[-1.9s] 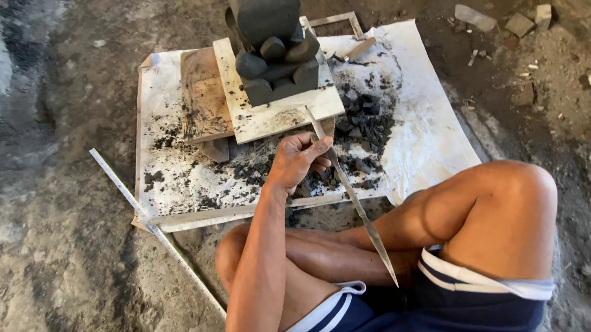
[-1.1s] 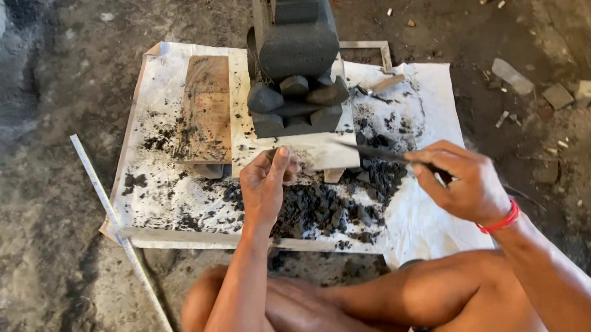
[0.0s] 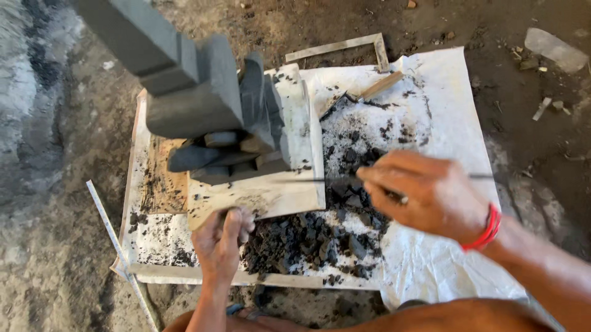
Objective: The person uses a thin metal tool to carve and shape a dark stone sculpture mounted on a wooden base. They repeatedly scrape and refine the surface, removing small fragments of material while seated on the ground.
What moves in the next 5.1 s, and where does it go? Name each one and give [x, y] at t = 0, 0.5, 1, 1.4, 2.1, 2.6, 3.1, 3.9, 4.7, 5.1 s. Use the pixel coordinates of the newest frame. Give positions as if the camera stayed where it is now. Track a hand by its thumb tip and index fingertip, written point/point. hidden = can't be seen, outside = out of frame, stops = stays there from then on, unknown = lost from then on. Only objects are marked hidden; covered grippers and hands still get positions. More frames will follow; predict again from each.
long thin double-ended metal carving blade: [380, 181] [389, 160] [369, 136] [366, 136] [366, 141] [414, 210] [398, 283] outside outside outside
left hand: [240, 217]/[250, 213] [306, 200]/[308, 185] [339, 178]/[321, 143] [336, 179]/[320, 144] [336, 178]/[325, 147] [269, 183]/[292, 176] [276, 228]/[267, 244] [296, 276]/[294, 253] [218, 269]/[222, 280] [201, 242]/[213, 238]
right hand: [364, 186]/[361, 181] [371, 170]/[363, 156] [350, 137]/[340, 132] [346, 137]/[336, 132] [346, 142]/[338, 138] [397, 218]/[383, 200] [399, 284]/[394, 263] outside/[341, 327] outside/[260, 316] [231, 314]/[241, 292]

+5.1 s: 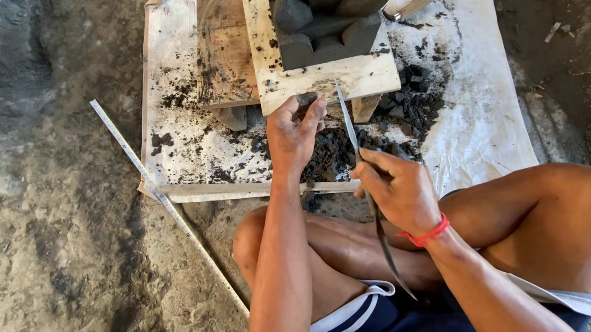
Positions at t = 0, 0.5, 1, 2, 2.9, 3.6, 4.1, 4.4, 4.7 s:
long thin double-ended metal carving blade: [368, 189] [352, 154] [347, 138] [343, 139] stops
left hand: [324, 98]/[324, 104] [338, 91]/[335, 90] [335, 87]/[331, 84] [333, 87]/[329, 85] [334, 87]/[330, 92] stops
right hand: [360, 165]/[356, 154] [348, 132]/[340, 123] [347, 121]/[337, 113] [345, 121]/[336, 113] [342, 119]/[335, 115] stops

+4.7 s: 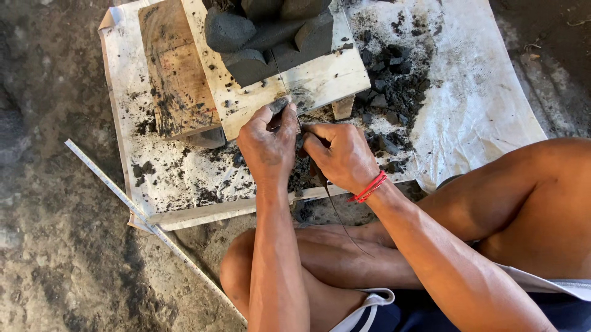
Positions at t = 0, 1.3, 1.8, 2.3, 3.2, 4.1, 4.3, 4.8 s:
long thin double-ended metal carving blade: [311, 150] [332, 144] [331, 143] [330, 141] [328, 140] [359, 176] [373, 159] [425, 132]
left hand: [291, 105]/[287, 107] [308, 98]/[305, 97] [306, 100]/[304, 95] [306, 100]/[303, 92] [307, 98]/[304, 105] [305, 105]/[298, 105] [305, 113]/[292, 110] [309, 111]/[306, 110]
right hand: [312, 135]/[302, 131] [322, 135]/[321, 122] [320, 133]/[320, 120] [320, 131]/[321, 121] [318, 132]/[318, 123] [346, 166]/[346, 170] [364, 152]/[360, 146] [413, 120]/[411, 108]

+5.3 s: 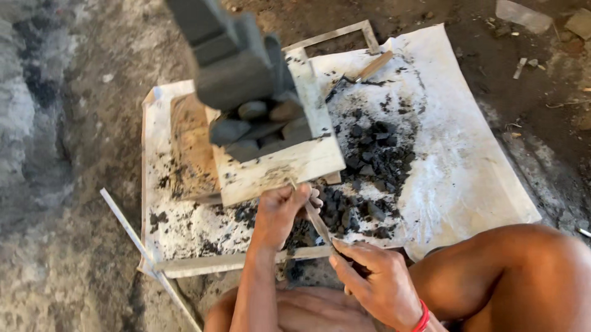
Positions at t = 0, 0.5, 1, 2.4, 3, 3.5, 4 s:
long thin double-ended metal carving blade: [349, 262] [305, 243] [301, 238] [294, 229] [297, 231] [300, 230] [353, 256]
left hand: [305, 185]/[318, 196] [279, 176]/[283, 170] [279, 172]/[285, 169] [276, 169]/[278, 164] [267, 167]/[257, 152] [273, 164]/[262, 143] [274, 185]/[286, 188]
right hand: [335, 258]/[332, 241] [296, 226]/[298, 212] [293, 218]/[292, 206] [284, 205]/[283, 198] [288, 208]/[287, 202] [293, 210]/[293, 202] [337, 259]/[334, 238]

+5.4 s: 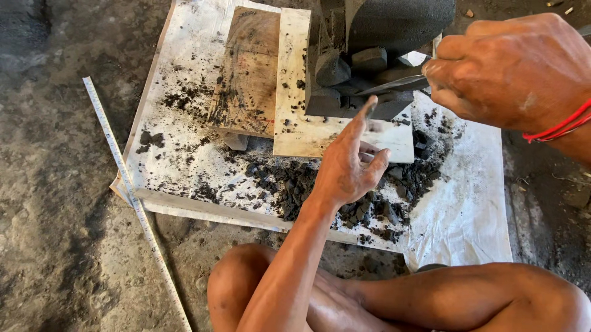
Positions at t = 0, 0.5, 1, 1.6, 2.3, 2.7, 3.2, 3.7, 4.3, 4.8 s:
long thin double-ended metal carving blade: [457, 68] [450, 67] [459, 66] [462, 61] [531, 221] [477, 247] [444, 178] [433, 170] [429, 165] [424, 163]
left hand: [389, 156]/[372, 100] [408, 177]/[383, 182] [409, 178]/[383, 183] [410, 178]/[385, 183] [385, 161]/[364, 144] [389, 157]/[392, 163] [392, 158]/[382, 141] [395, 148]/[380, 132] [368, 142]/[360, 120] [360, 145]/[366, 104]
right hand: [428, 73]/[454, 81] [427, 76]/[451, 86] [433, 79]/[457, 83] [439, 74]/[463, 81] [523, 207]/[513, 198] [463, 237]/[456, 223] [431, 166]/[428, 165] [419, 153]/[418, 151] [415, 149]/[414, 147] [413, 151]/[412, 146]

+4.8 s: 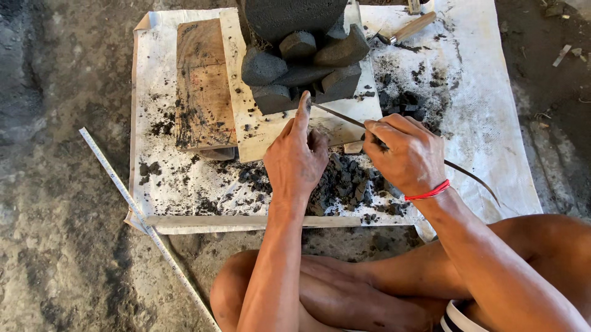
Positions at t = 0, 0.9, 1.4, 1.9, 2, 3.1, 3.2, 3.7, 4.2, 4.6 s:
long thin double-ended metal carving blade: [384, 138] [410, 139] [398, 132] [409, 138] [404, 138] [268, 241] [250, 223] [253, 181] [254, 176] [254, 175]
left hand: [312, 136]/[305, 93] [305, 138]/[299, 128] [294, 136]/[291, 139] [299, 137]/[291, 133] [298, 137]/[291, 134] [289, 157]/[278, 160] [285, 154]/[260, 167] [275, 139]/[276, 143] stops
right hand: [369, 128]/[368, 123] [393, 131]/[395, 130] [390, 125]/[385, 124] [393, 126]/[391, 127] [390, 126]/[387, 128] [270, 228]/[271, 248] [263, 204]/[260, 218] [264, 168]/[260, 178] [267, 162]/[262, 172] [268, 161]/[262, 170]

